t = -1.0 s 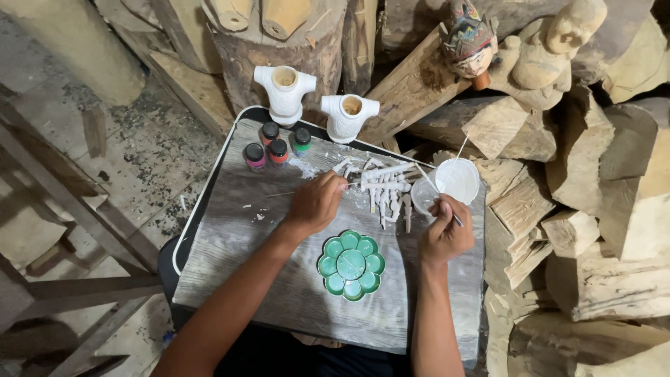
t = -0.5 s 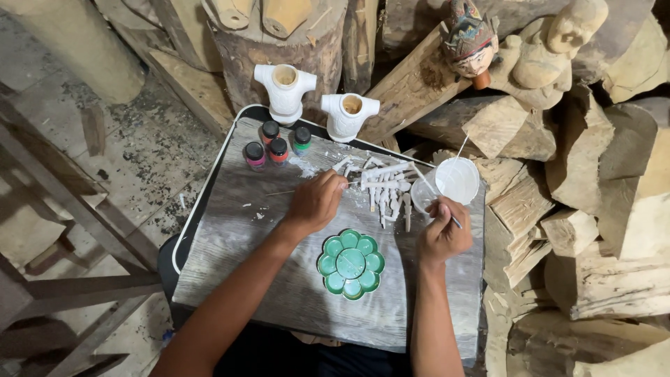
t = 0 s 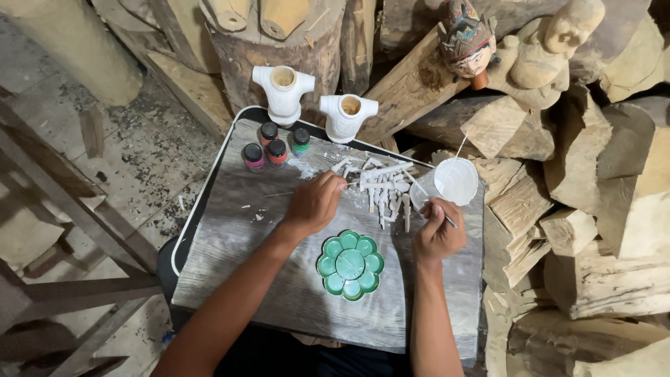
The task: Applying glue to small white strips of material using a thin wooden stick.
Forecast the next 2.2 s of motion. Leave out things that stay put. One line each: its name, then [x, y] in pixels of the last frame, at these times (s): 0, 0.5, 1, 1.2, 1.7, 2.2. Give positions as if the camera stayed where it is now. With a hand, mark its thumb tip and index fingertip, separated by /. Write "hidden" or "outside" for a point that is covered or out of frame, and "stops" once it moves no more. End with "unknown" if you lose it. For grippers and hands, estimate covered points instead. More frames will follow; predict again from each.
thin glue applicator stick: [440, 208] [413, 213] [417, 215] [419, 214] [426, 215] [422, 210]
right hand: [440, 206]/[430, 200] [408, 207]/[403, 201] [412, 208]/[404, 202] [414, 209]/[405, 204] [421, 209]/[411, 204] [418, 204]/[411, 200]

